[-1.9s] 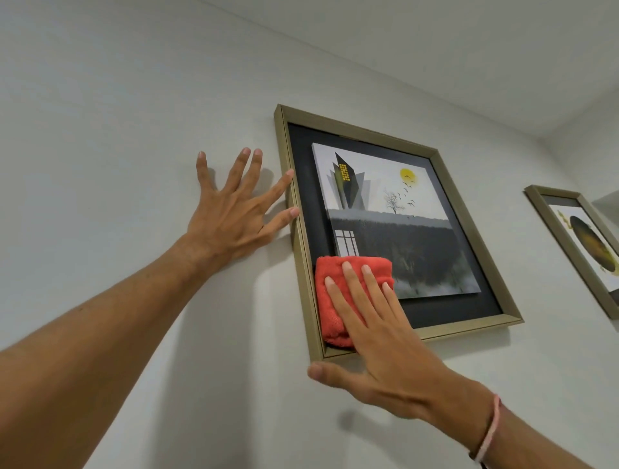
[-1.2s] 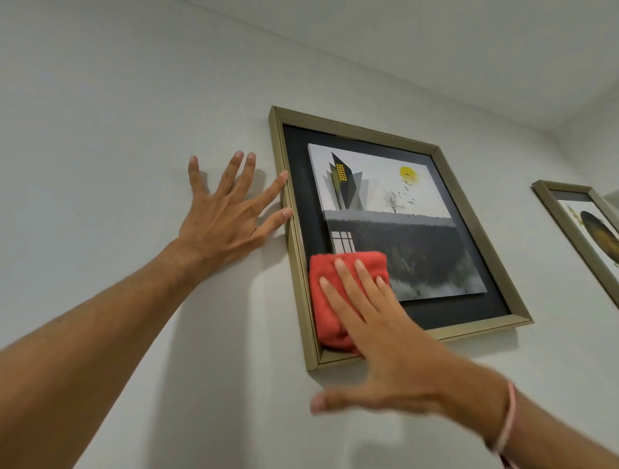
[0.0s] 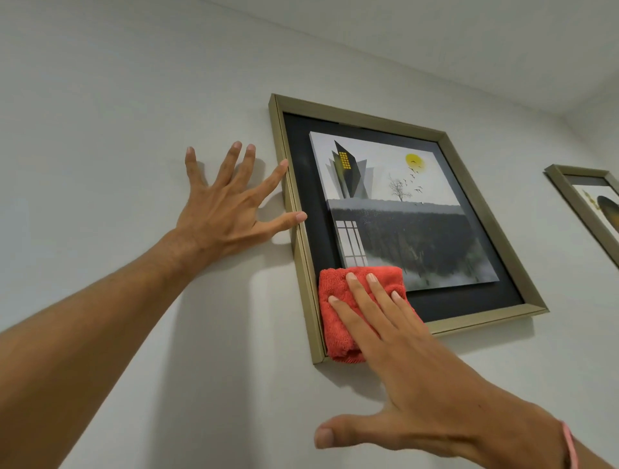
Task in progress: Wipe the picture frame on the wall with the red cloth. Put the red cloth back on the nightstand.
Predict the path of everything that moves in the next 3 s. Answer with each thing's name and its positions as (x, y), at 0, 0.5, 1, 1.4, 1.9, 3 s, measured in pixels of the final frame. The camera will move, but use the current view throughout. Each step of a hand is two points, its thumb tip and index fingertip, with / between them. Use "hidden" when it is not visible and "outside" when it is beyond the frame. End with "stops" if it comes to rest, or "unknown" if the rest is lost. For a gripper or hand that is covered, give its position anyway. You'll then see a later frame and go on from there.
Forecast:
red cloth: (362, 311) (448, 324) (382, 337) (390, 352) hidden hidden
left hand: (295, 216)/(283, 154) (296, 218)/(284, 155) (295, 219)/(284, 160) (294, 260)/(276, 206) unknown
right hand: (323, 440)/(336, 286) (419, 383)/(424, 288) (324, 432)/(339, 304) (383, 342)/(367, 300) unknown

